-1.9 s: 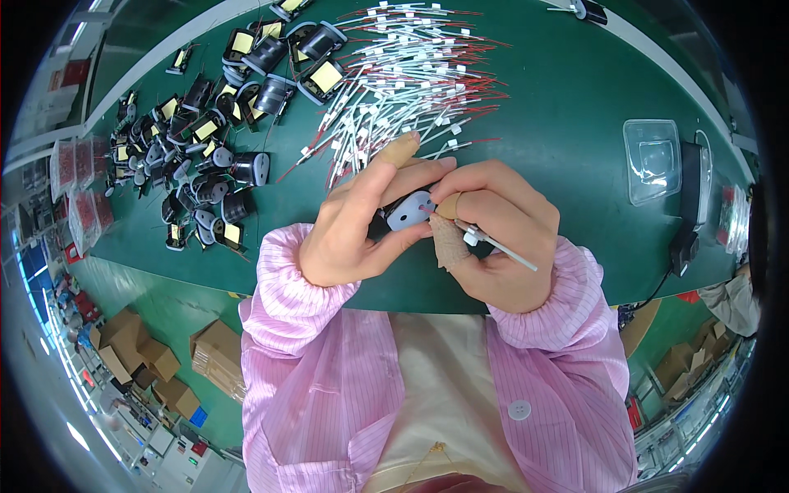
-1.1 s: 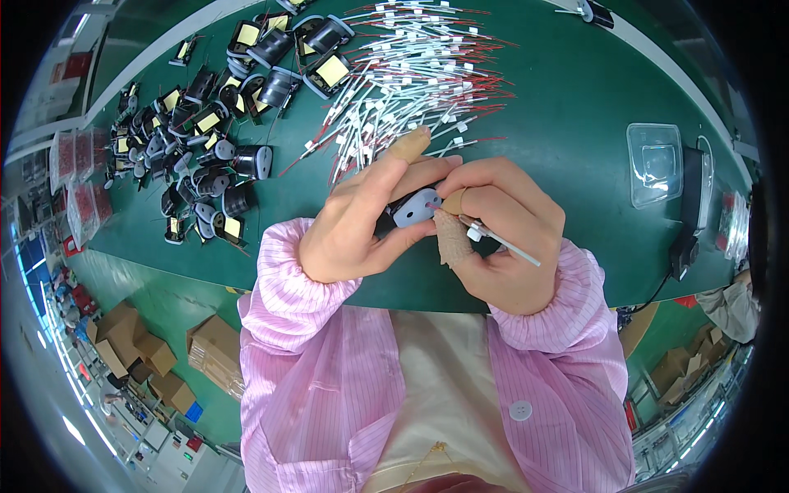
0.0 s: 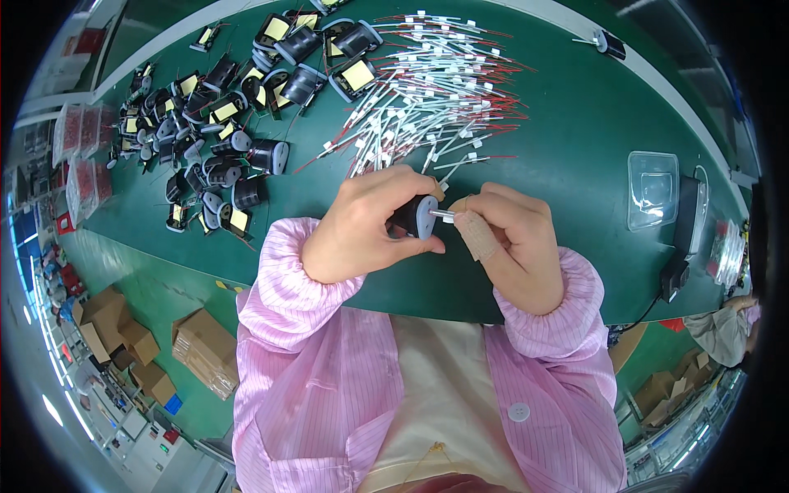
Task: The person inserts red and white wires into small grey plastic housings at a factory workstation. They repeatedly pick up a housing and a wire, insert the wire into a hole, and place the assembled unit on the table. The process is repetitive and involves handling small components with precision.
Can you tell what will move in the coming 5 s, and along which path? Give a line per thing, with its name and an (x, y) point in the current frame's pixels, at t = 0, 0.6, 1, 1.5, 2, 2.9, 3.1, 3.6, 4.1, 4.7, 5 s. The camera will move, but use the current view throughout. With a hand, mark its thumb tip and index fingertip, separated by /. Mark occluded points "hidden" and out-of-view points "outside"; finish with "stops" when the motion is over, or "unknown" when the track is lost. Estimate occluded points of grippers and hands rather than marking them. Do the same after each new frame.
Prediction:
black housing with grey cap: (415, 217) (423, 224) (415, 212) (573, 52) (665, 55) stops
red and white wire: (446, 216) (454, 221) (451, 212) (594, 71) hidden hidden hidden hidden hidden hidden hidden
black housing with grey cap: (354, 78) (354, 78) (354, 78) (354, 78) (343, 64) (343, 172) (305, 173) (353, 156) (400, 178) (394, 177) (412, 188)
red and white wire: hidden hidden hidden hidden hidden hidden hidden (449, 230) (440, 221) (489, 216) (509, 240)
left hand: (434, 250)/(438, 195) (425, 235)/(440, 201) (429, 222)/(436, 193) (334, 83)/(319, 89) (328, 55)/(316, 64) (338, 176)/(327, 150) (317, 173)/(291, 149) (357, 190)/(383, 189) (431, 233)/(424, 230) (426, 233)/(428, 227) (441, 244)/(448, 231)
right hand: (457, 223)/(455, 215) (459, 229)/(466, 222) (455, 220)/(463, 214) (603, 69)/(584, 78) (485, 83)/(477, 38) (452, 214)/(451, 206) (442, 207)/(443, 201) (466, 230)/(469, 221) (461, 235)/(458, 223) (467, 234)/(484, 194) (459, 244)/(464, 229)

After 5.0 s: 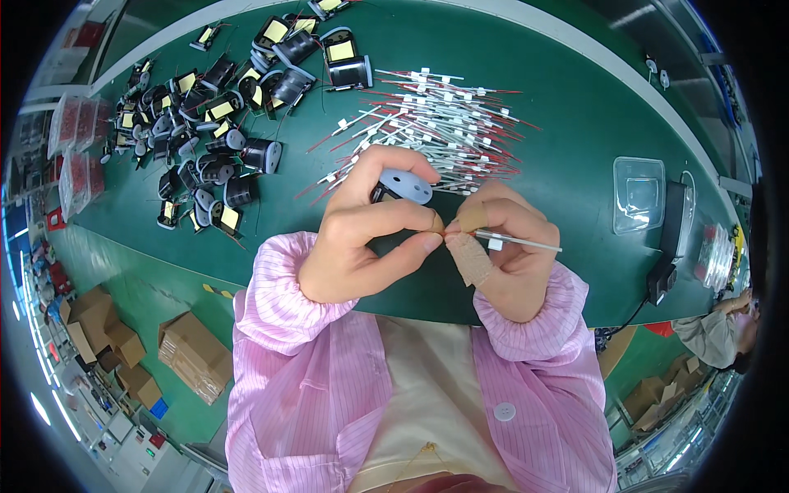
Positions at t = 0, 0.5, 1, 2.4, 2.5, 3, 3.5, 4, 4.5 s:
black housing with grey cap: (402, 187) (435, 211) (444, 239) (445, 238) (445, 238) (439, 220) (425, 213) (421, 219) (432, 214)
red and white wire: (496, 238) (527, 215) (523, 269) (495, 269) (499, 254) (475, 223) (467, 216) (463, 230) (469, 218)
left hand: (429, 242)/(436, 229) (442, 235)/(442, 170) (442, 257)/(448, 218) (448, 253)/(456, 216) (449, 250)/(455, 217) (446, 235)/(463, 184) (440, 242)/(452, 183) (441, 252)/(451, 202) (447, 238)/(458, 197)
right hand: (446, 242)/(451, 227) (486, 210)/(487, 205) (476, 248)/(491, 243) (462, 244)/(479, 236) (459, 246)/(476, 227) (477, 230)/(481, 211) (476, 225)/(472, 213) (470, 236)/(467, 233) (473, 225)/(473, 216)

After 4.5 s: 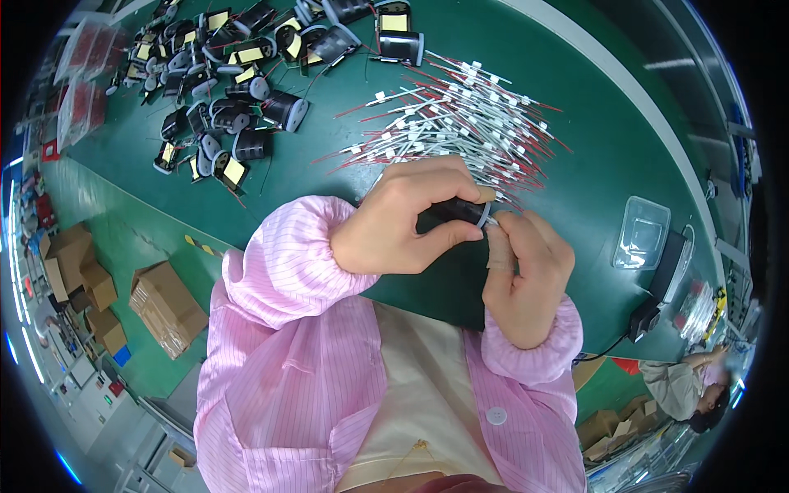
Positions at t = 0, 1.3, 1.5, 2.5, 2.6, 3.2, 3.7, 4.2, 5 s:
black housing with grey cap: (462, 211) (674, 102) stops
black housing with grey cap: (285, 111) (309, 132) (394, 142) (439, 208) (436, 211) (428, 209) (422, 212) (417, 221) (458, 210)
red and white wire: hidden (485, 192) (521, 196) (493, 219) (490, 222) (501, 219) (523, 205) (520, 213) (551, 226)
left hand: (466, 238)/(487, 199) (329, 140)/(308, 92) (400, 178)/(413, 100) (467, 227)/(471, 232) (466, 236)/(469, 239) (460, 232)/(464, 237) (458, 222)/(467, 215) (455, 227)/(465, 224) (468, 237)/(487, 186)
right hand: (494, 230)/(496, 221) (498, 201)/(501, 186) (520, 203)/(520, 190) (496, 227)/(497, 214) (491, 229)/(490, 217) (494, 227)/(505, 212) (473, 227)/(478, 208) (475, 227)/(479, 218) (495, 226)/(513, 214)

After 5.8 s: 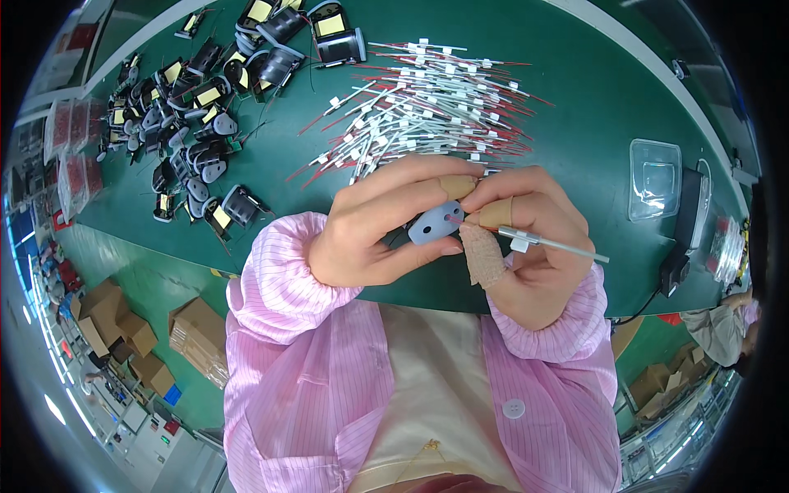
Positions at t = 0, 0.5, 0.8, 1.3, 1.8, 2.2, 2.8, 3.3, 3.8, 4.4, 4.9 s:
black housing with grey cap: (433, 224) (440, 225) (445, 225) (452, 226) (453, 225) (453, 226) (453, 223) (453, 219) (449, 205) (426, 217) (431, 203)
red and white wire: (523, 238) (502, 244) (492, 246) (482, 249) (478, 252) (483, 247) (481, 242) (462, 248) (461, 225) (454, 229) (449, 209)
left hand: (451, 245)/(467, 186) (452, 251)/(470, 184) (455, 251)/(470, 182) (455, 251)/(474, 185) (456, 249)/(474, 185) (454, 249)/(473, 185) (455, 248)/(472, 186) (454, 236)/(470, 181) (445, 231)/(467, 162) (445, 246)/(445, 187) (424, 222)/(441, 180)
right hand: (462, 232)/(477, 220) (461, 231)/(476, 221) (467, 232)/(477, 224) (468, 231)/(478, 223) (467, 225)/(478, 218) (470, 230)/(476, 222) (471, 224)/(477, 215) (464, 223)/(469, 214) (492, 227)/(494, 200) (465, 234)/(476, 213) (473, 213)/(481, 209)

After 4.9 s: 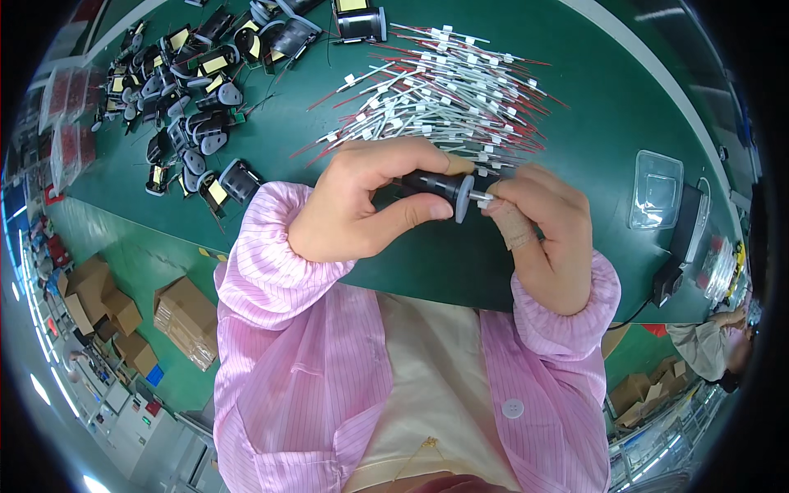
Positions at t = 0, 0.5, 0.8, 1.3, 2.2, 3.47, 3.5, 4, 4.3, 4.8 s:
black housing with grey cap: (440, 192) (455, 184) (456, 149) outside stops
red and white wire: (482, 197) (473, 191) (442, 180) (478, 106) outside hidden hidden hidden hidden hidden
black housing with grey cap: (242, 181) (242, 181) (242, 181) (255, 162) (281, 88) (410, 202) (409, 201) (402, 189) (410, 185) (441, 190)
red and white wire: hidden hidden hidden hidden (370, 192) (481, 200) (483, 200) (513, 195) (523, 199) (548, 215)
left hand: (435, 211)/(456, 170) (441, 200)/(465, 165) (407, 162)/(420, 113) (274, 159)/(243, 162) (241, 64)/(296, 11) (432, 208)/(438, 198) (431, 209)/(437, 200) (434, 200)/(441, 193) (440, 197)/(450, 183) (467, 214)/(464, 72)
right hand: (486, 206)/(494, 202) (484, 194)/(492, 194) (482, 173)/(477, 182) (523, 45)/(517, 4) (396, 196)/(371, 183) (479, 200)/(476, 191) (483, 199)/(480, 190) (454, 210)/(462, 189) (472, 200)/(475, 190) (495, 205)/(503, 192)

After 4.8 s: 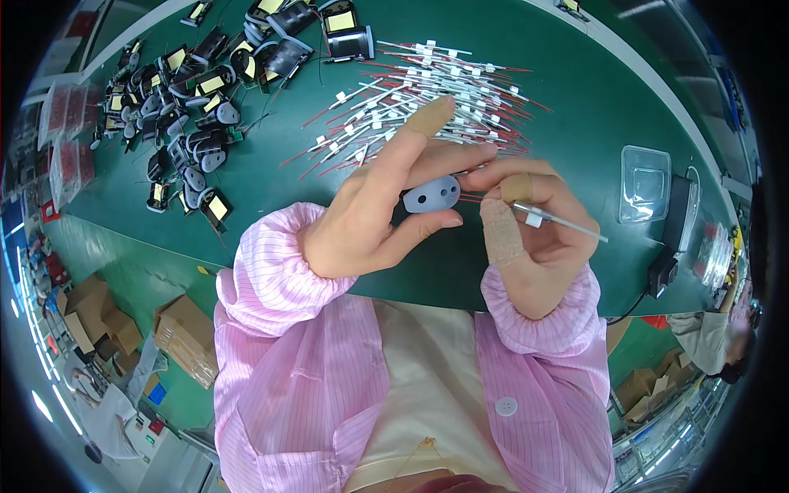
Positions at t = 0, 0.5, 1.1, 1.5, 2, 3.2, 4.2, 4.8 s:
black housing with grey cap: (430, 196) (435, 202) (435, 204) (437, 205) (436, 207) (435, 209) (443, 205) (427, 215)
red and white wire: (533, 213) (516, 231) (507, 233) (507, 236) (508, 243) (501, 253) (502, 215) (487, 212)
left hand: (457, 218)/(446, 86) (462, 232)/(443, 86) (461, 230)/(451, 97) (459, 233)/(454, 99) (462, 235)/(461, 106) (461, 241)/(458, 102) (454, 236)/(467, 126) (441, 262)/(455, 136)
right hand: (482, 207)/(489, 195) (470, 215)/(481, 207) (464, 215)/(479, 208) (466, 217)/(481, 211) (467, 223)/(481, 213) (461, 223)/(479, 218) (465, 208)/(477, 196) (474, 218)/(469, 194)

